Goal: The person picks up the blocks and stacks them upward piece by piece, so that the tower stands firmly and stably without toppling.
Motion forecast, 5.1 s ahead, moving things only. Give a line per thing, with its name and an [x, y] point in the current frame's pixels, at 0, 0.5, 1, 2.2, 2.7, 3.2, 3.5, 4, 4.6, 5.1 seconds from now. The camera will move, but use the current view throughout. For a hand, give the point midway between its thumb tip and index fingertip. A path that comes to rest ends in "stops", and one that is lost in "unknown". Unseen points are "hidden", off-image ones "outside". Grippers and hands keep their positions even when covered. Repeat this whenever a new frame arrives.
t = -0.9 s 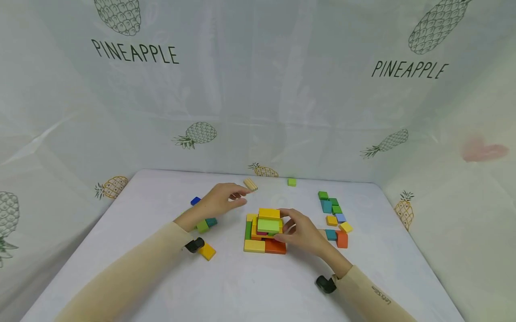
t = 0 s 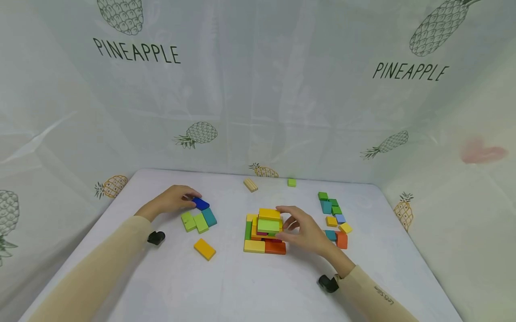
dark blue rectangular block: [201, 203] [201, 203] [232, 200] [269, 224] stops
teal rectangular block: [209, 216] [209, 216] [209, 216] [209, 216] [209, 216] [211, 215] [212, 210] [232, 202] [267, 212] [271, 212]
left hand: [196, 203] [195, 203] [227, 204] [266, 227] [237, 211] [211, 213] [211, 211] [231, 205] [266, 215] [270, 214]

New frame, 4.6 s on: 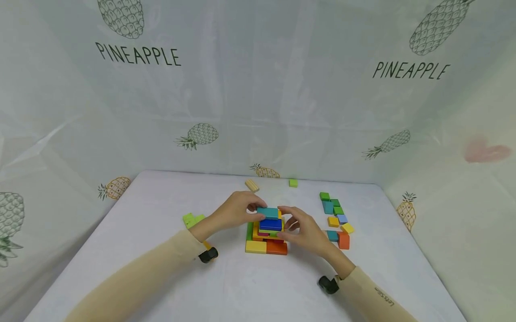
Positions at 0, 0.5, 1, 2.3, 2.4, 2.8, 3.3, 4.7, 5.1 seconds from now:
light green rectangular block: [200, 218] [200, 218] [200, 218] [209, 216] [215, 213] [258, 217] [272, 222] stops
left hand: [267, 215] [271, 214] [271, 214] [208, 218] [214, 215] [257, 220] [272, 227] [251, 191] [245, 192]

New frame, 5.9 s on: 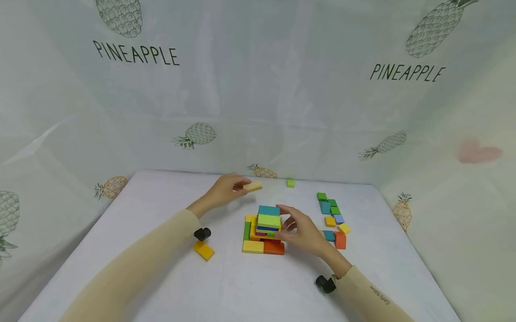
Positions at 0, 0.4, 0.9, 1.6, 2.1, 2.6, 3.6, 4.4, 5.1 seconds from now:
striped natural wood block: [252, 187] [271, 207] stops
light green block with small mark: [185, 222] [185, 222] [185, 222] [185, 222] [184, 222] [224, 206] [269, 217] stops
yellow rectangular block: [204, 250] [204, 250] [204, 250] [204, 250] [204, 250] [204, 250] [204, 250] [204, 250] [218, 222]
left hand: [250, 190] [268, 208] [268, 211] [201, 211] [178, 224] [218, 212] [266, 223] [221, 237] [213, 228]

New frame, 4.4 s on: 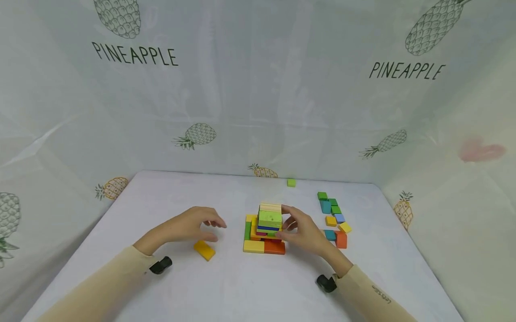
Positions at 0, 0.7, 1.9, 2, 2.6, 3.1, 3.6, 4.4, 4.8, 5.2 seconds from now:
yellow rectangular block: [204, 250] [218, 222] [270, 204] stops
pale natural wood block: hidden hidden hidden hidden hidden hidden [319, 236] [313, 241] [305, 225] [279, 216]
left hand: [221, 237] [213, 228] [267, 208] stops
right hand: [278, 223] [278, 223] [277, 223] [277, 223] [278, 223] [311, 229] [321, 240] [320, 248] [312, 233] [287, 223]

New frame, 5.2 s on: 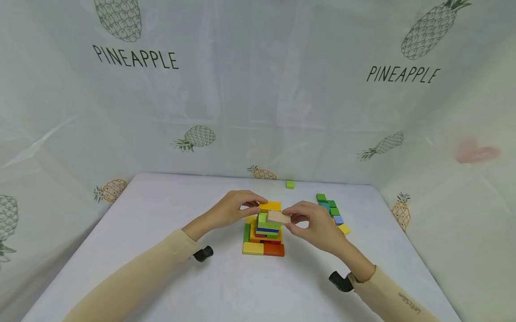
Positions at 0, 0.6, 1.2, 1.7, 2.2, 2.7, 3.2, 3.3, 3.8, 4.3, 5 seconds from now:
right hand: [287, 224] [280, 222] [280, 218] [280, 221] [280, 226] [277, 227] [277, 214] stops

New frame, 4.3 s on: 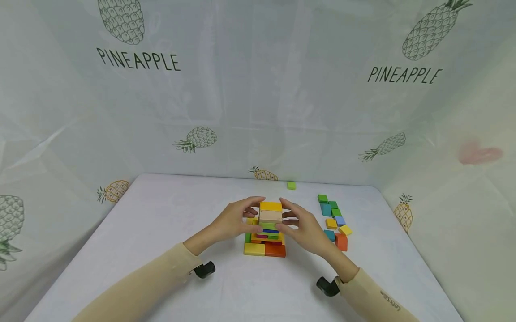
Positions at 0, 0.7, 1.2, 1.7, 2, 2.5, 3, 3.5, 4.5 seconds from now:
small green square block: [332, 205] [332, 205] [332, 205] [332, 205] [332, 205] [333, 205] [332, 204] [287, 197] [276, 204]
right hand: [279, 215] [280, 215] [280, 216] [317, 211] [338, 205] [335, 205] [336, 205] [292, 201] [332, 205]

